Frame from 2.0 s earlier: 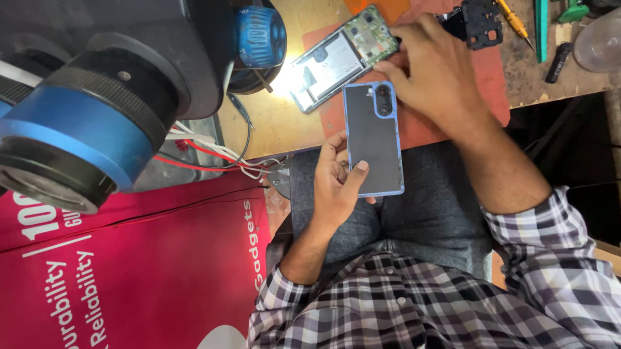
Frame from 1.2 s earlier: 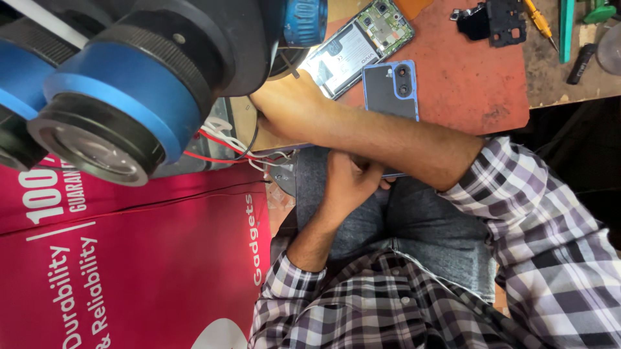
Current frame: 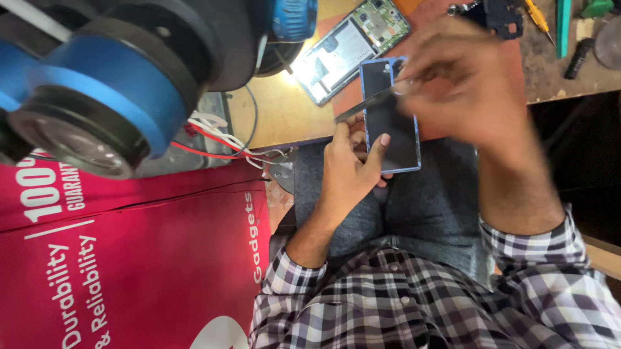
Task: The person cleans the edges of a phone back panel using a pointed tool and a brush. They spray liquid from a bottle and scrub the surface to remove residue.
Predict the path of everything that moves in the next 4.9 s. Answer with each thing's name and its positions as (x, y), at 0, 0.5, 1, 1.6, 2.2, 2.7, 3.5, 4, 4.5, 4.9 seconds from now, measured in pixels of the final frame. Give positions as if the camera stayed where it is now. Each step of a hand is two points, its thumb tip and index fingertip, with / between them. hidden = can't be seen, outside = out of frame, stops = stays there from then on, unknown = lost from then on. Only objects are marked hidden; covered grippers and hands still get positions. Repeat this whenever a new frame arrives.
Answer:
blue-edged phone back panel: (391, 116) (406, 91) (443, 74) (453, 66) (451, 61) (451, 62) (415, 65) (406, 63) (399, 68) (406, 63)
opened smartphone body: (349, 50) (349, 50) (372, 42) (359, 27) (358, 11) (341, 30) (325, 33) (341, 13) (340, 14) (340, 35)
black pointed tweezers: (383, 96) (427, 124) (466, 149) (471, 147) (470, 143) (470, 142) hidden hidden hidden hidden
left hand: (384, 140)/(367, 117) (408, 112)/(389, 99) (385, 77)/(371, 39) (366, 58)/(336, 21) (362, 33)/(348, 6) outside/(339, 13) (314, 34)/(290, 24) (333, 41)/(303, 5) (335, 43)/(305, 4) (385, 116)/(404, 85)
right hand: (401, 90)/(406, 75) (436, 151)/(470, 104) (454, 120)/(466, 124) (457, 123)/(472, 133) (455, 120)/(471, 129) (457, 119)/(471, 128) (423, 128)/(440, 109) (418, 125)/(421, 109) (406, 133)/(416, 119) (415, 134)/(425, 110)

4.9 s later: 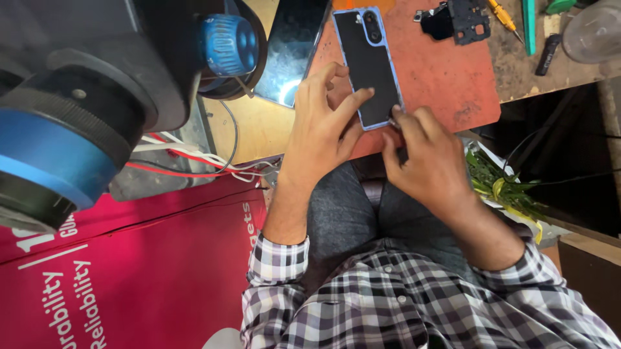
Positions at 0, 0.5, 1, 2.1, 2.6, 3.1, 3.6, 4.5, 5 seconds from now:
black pointed tweezers: hidden (485, 118) (451, 134) (444, 144) (439, 142) (433, 144) (425, 133) (433, 132) (431, 141)
left hand: (357, 120)/(369, 89) (368, 122)/(374, 105) (370, 123)/(384, 105) (376, 122)/(395, 100) (372, 121)/(395, 102) (371, 121)/(394, 100) (376, 123)/(393, 101) stops
right hand: (389, 135)/(396, 111) (473, 119)/(467, 98) (426, 120)/(431, 110) (422, 127)/(424, 113) (420, 123)/(426, 117) (417, 125)/(423, 121) (412, 121)/(416, 113) (413, 116)/(421, 109) (414, 122)/(423, 121)

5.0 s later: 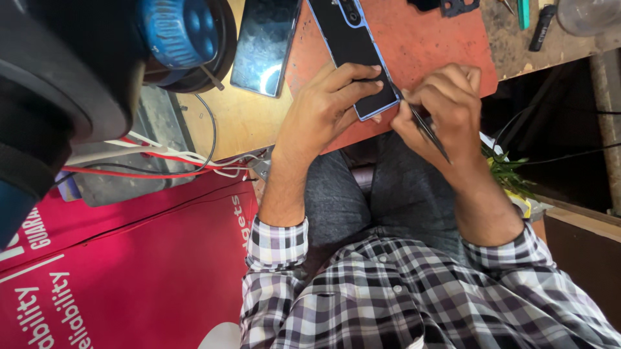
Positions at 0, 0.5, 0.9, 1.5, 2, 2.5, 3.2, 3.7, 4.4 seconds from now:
black pointed tweezers: (422, 124) (421, 132) (424, 136) (414, 115) (409, 111) (411, 111) (416, 115) (433, 105) (420, 18)
right hand: (404, 105)/(413, 103) (402, 109)/(411, 105) (404, 114)/(415, 110) (398, 104)/(408, 101) (396, 97)/(406, 98) (400, 99)/(409, 96) (397, 96)/(408, 96) (413, 83)/(415, 73) (501, 120)/(519, 65)

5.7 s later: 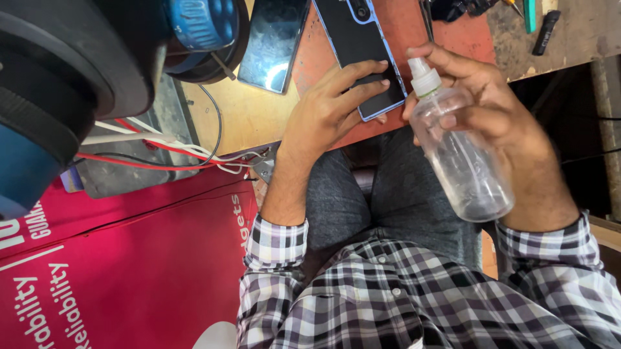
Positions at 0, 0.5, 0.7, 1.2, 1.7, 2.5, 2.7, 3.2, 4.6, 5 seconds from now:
black pointed tweezers: (427, 17) (427, 17) (427, 17) (427, 17) (485, 59) (443, 138) (432, 137) (428, 132) (423, 131) (421, 112)
clear plastic spray bottle: (460, 147) (537, 119) (600, 21) (594, 15) stops
right hand: (443, 124)/(412, 51) (512, 116)/(530, 30) (525, 127)/(566, 67) (437, 62)/(466, 46) (488, 41)/(507, 44) (422, 118)/(425, 104) (415, 118)/(419, 108) (408, 109)/(415, 103) (406, 107)/(415, 104) (404, 96)/(411, 88)

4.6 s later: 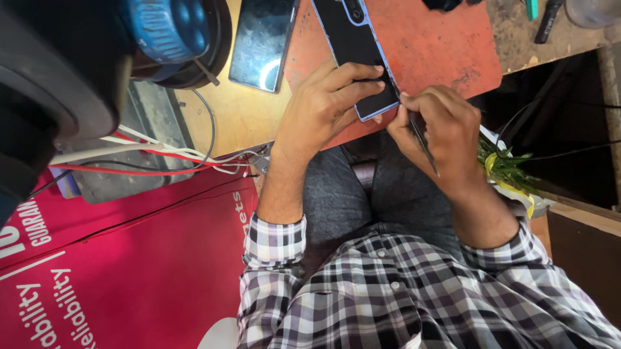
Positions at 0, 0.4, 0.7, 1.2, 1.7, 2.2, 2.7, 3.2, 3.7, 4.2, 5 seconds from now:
blue-edged phone back panel: (355, 49) (355, 49) (353, 47) (353, 50) (355, 50) (356, 51) (356, 52) (358, 46) (355, 67) stops
black pointed tweezers: (416, 130) (413, 110) (419, 113) (412, 80) (423, 78) (417, 74) (412, 73) (414, 70) (407, 81) stops
left hand: (364, 104)/(378, 85) (365, 105)/(379, 86) (361, 105)/(377, 84) (362, 106)/(378, 87) (363, 106)/(379, 87) (364, 107)/(379, 88) (364, 107)/(379, 88) (379, 129)/(371, 76) (354, 59)/(342, 39) (356, 56)/(338, 25) (358, 55)/(339, 29)
right hand: (400, 104)/(409, 101) (397, 93)/(403, 85) (398, 98)/(405, 87) (391, 66)/(392, 54) (394, 60)/(396, 62) (395, 56)/(396, 51) (392, 57)/(393, 46) (395, 50)/(397, 45) (382, 69)/(388, 59) (382, 64)/(389, 57) (383, 64)/(394, 59)

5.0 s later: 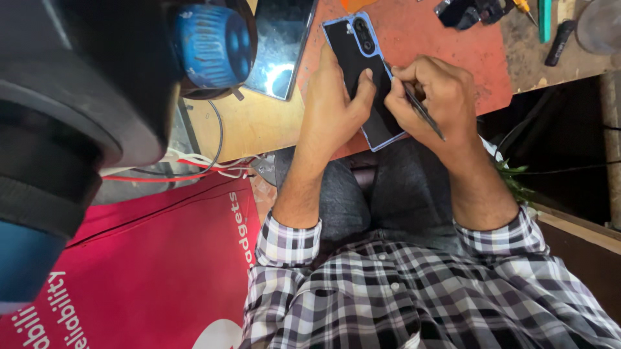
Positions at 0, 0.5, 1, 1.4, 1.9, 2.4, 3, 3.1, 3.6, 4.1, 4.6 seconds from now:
black pointed tweezers: (415, 103) (415, 96) (417, 91) (413, 89) (417, 92) (415, 91) (414, 92) (416, 93) (409, 104) (411, 89) (410, 79)
left hand: (367, 70)/(350, 45) (369, 72)/(350, 46) (368, 71)/(349, 43) (368, 73)/(348, 42) (368, 70)/(338, 41) (370, 72)/(341, 48) (370, 71)/(341, 31) (365, 66)/(321, 20) (361, 83)/(350, 51) (360, 75)/(344, 30) (358, 80)/(337, 20)
right hand: (393, 81)/(403, 76) (390, 74)/(398, 69) (393, 72)/(397, 69) (388, 66)/(392, 60) (388, 71)/(392, 61) (388, 68)/(394, 65) (388, 71)/(393, 63) (390, 71)/(395, 65) (384, 82)/(395, 76) (387, 70)/(390, 58) (383, 60)/(388, 49)

